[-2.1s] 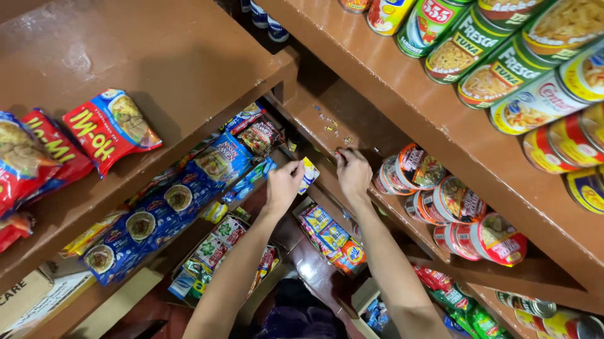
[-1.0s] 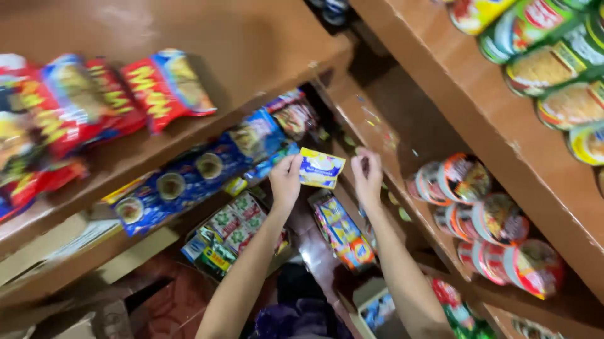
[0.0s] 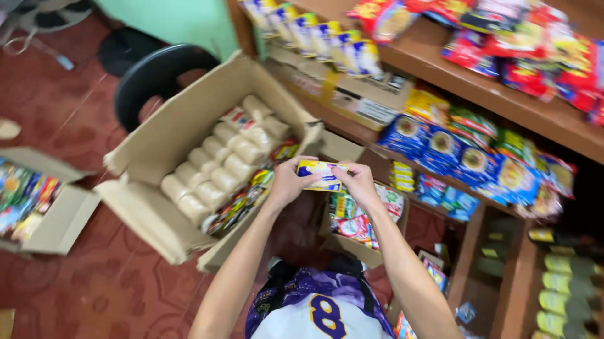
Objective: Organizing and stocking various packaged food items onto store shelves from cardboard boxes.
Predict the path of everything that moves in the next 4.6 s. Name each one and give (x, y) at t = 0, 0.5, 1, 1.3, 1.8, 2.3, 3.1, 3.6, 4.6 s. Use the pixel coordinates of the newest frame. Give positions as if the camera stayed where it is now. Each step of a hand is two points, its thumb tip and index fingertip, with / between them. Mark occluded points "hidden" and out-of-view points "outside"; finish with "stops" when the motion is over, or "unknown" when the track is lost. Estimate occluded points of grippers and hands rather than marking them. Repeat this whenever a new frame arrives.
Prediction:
yellow and blue mayonnaise sachet: (320, 175) (240, 199) (220, 223) (215, 233) (217, 246) (227, 246) (213, 230) hidden hidden
yellow and blue mayonnaise sachet: (368, 58) (368, 58) (368, 58) (368, 58) (368, 58) (368, 58) (368, 58) (368, 58) (348, 48)
left hand: (320, 177)/(316, 161) (234, 203)/(233, 195) (218, 226)/(218, 228) (215, 241)/(215, 243) (227, 256)/(223, 250) (233, 252)/(228, 250) (245, 237)/(243, 241) (244, 224)/(245, 218) (347, 59)/(343, 38)
right hand: (334, 170)/(331, 170) (247, 193)/(247, 191) (228, 217)/(226, 217) (225, 230)/(222, 231) (221, 248)/(219, 240) (234, 253)/(230, 239) (252, 230)/(263, 225) (270, 205)/(253, 204) (365, 43)/(360, 54)

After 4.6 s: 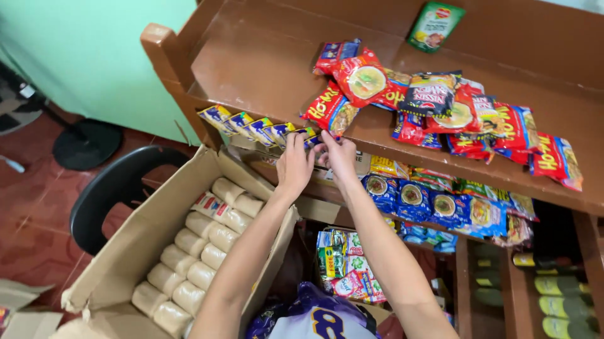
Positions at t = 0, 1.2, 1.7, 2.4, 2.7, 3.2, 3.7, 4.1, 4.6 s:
yellow and blue mayonnaise sachet: (311, 139) (312, 133) (309, 134) (331, 193) (356, 209) (468, 278) (586, 309) (561, 302) (533, 286)
left hand: (314, 150)/(306, 134) (315, 140)/(318, 136) (310, 142)/(317, 133) (332, 189)/(331, 191) (357, 199)/(354, 202) (465, 256)/(460, 260) (574, 316)/(573, 314) (548, 303)/(546, 302) (522, 288)/(520, 288)
right hand: (324, 132)/(322, 140) (317, 133)/(323, 140) (321, 130)/(323, 140) (342, 193)/(337, 203) (377, 226)/(368, 235) (476, 289)/(466, 294) outside/(603, 332) outside outside

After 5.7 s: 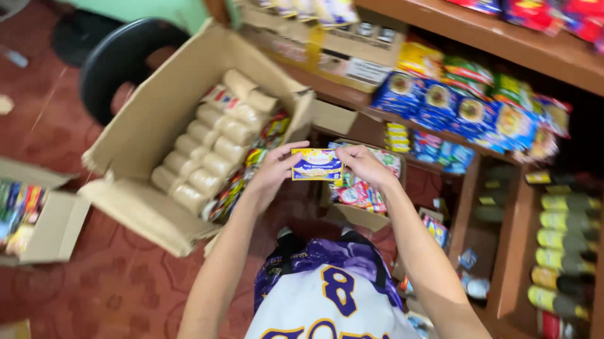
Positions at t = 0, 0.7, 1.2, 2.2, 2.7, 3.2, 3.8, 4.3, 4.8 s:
yellow and blue mayonnaise sachet: (316, 165) (216, 184) (238, 204) (243, 198) (243, 198) hidden hidden hidden hidden
yellow and blue mayonnaise sachet: (335, 10) (335, 10) (335, 10) (335, 10) (335, 10) (335, 10) (335, 10) (335, 10) outside
left hand: (298, 152)/(307, 143) (207, 197)/(207, 189) (234, 219)/(237, 213) (260, 216)/(258, 219) (253, 184)/(251, 185) (302, 142)/(294, 142) (312, 105)/(303, 103) (307, 36)/(307, 34) (303, 11)/(299, 16)
right hand: (336, 150)/(331, 163) (236, 177)/(233, 174) (255, 200)/(253, 199) (259, 196)/(258, 195) (241, 188)/(254, 181) (314, 166)/(316, 161) (346, 127)/(346, 123) (327, 53)/(325, 59) outside

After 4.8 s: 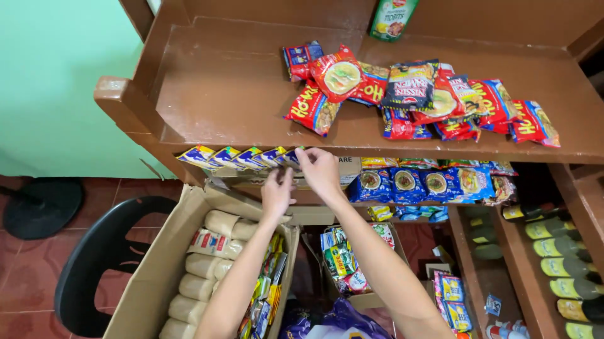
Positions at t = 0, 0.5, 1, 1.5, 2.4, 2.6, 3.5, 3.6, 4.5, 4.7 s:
yellow and blue mayonnaise sachet: (293, 157) (288, 157) (302, 174) (392, 208) (576, 255) (594, 246) (534, 231) (520, 229) (336, 247) (275, 263)
left hand: (289, 168)/(284, 168) (289, 167)/(290, 166) (301, 180)/(302, 176) (385, 203)/(380, 206) (570, 259)/(563, 250) (588, 251)/(581, 242) (528, 238)/(519, 216) (519, 242)/(510, 217) (334, 252)/(328, 233) (268, 272)/(268, 267)
right hand: (299, 149)/(301, 156) (306, 148)/(299, 160) (322, 169)/(315, 178) (406, 223)/(401, 222) outside outside (528, 231)/(520, 228) (511, 230)/(504, 227) (340, 250)/(338, 245) (286, 253)/(286, 249)

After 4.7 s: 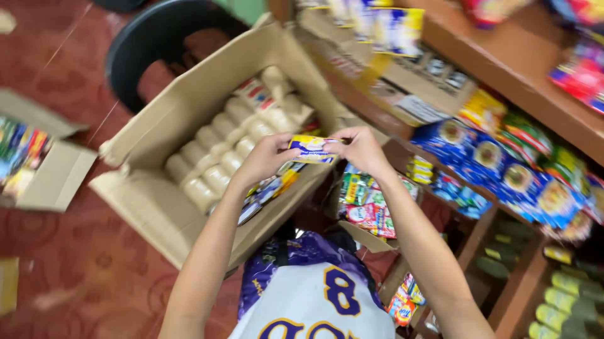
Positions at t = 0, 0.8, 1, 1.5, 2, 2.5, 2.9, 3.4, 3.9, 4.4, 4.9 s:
yellow and blue mayonnaise sachet: (312, 149) (265, 196) (267, 199) (266, 200) hidden hidden hidden hidden hidden hidden hidden
yellow and blue mayonnaise sachet: (398, 31) (398, 31) (398, 31) (398, 31) (398, 31) (398, 31) (398, 31) (372, 25) (359, 26) (363, 32) (352, 64)
left hand: (300, 154)/(301, 150) (253, 207)/(255, 209) (256, 211)/(260, 210) (267, 214)/(258, 201) (265, 203)/(268, 197) (279, 180)/(283, 176) (316, 123)/(316, 116) (361, 32)/(368, 1) (357, 38)/(349, 24) (366, 41)/(360, 40) (352, 61)/(351, 57)
right hand: (326, 148)/(327, 144) (281, 192)/(272, 192) (283, 197)/(276, 198) (282, 201)/(270, 195) (260, 190)/(261, 189) (284, 197)/(284, 193) (349, 141)/(351, 140) (377, 25)/(369, 35) (380, 13)/(375, 28) (387, 17)/(376, 29) (358, 64)/(345, 71)

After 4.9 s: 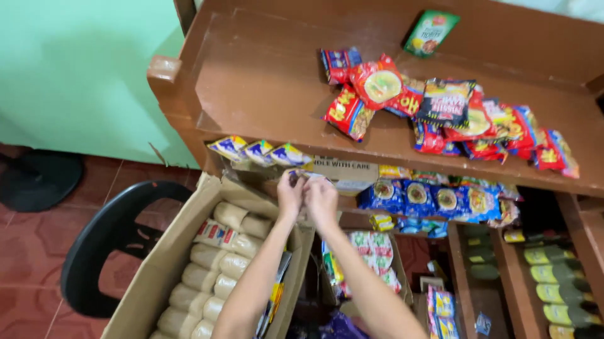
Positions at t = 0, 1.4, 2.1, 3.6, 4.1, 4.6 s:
yellow and blue mayonnaise sachet: (304, 177) hidden outside (482, 258) (333, 302) (248, 336)
left hand: (302, 174)/(299, 171) outside (594, 273)/(590, 270) (462, 264)/(456, 245) (324, 294)/(315, 277) (248, 335)/(250, 325)
right hand: (310, 179)/(303, 187) outside outside (464, 260)/(459, 256) (332, 271)/(329, 274) (263, 308)/(259, 304)

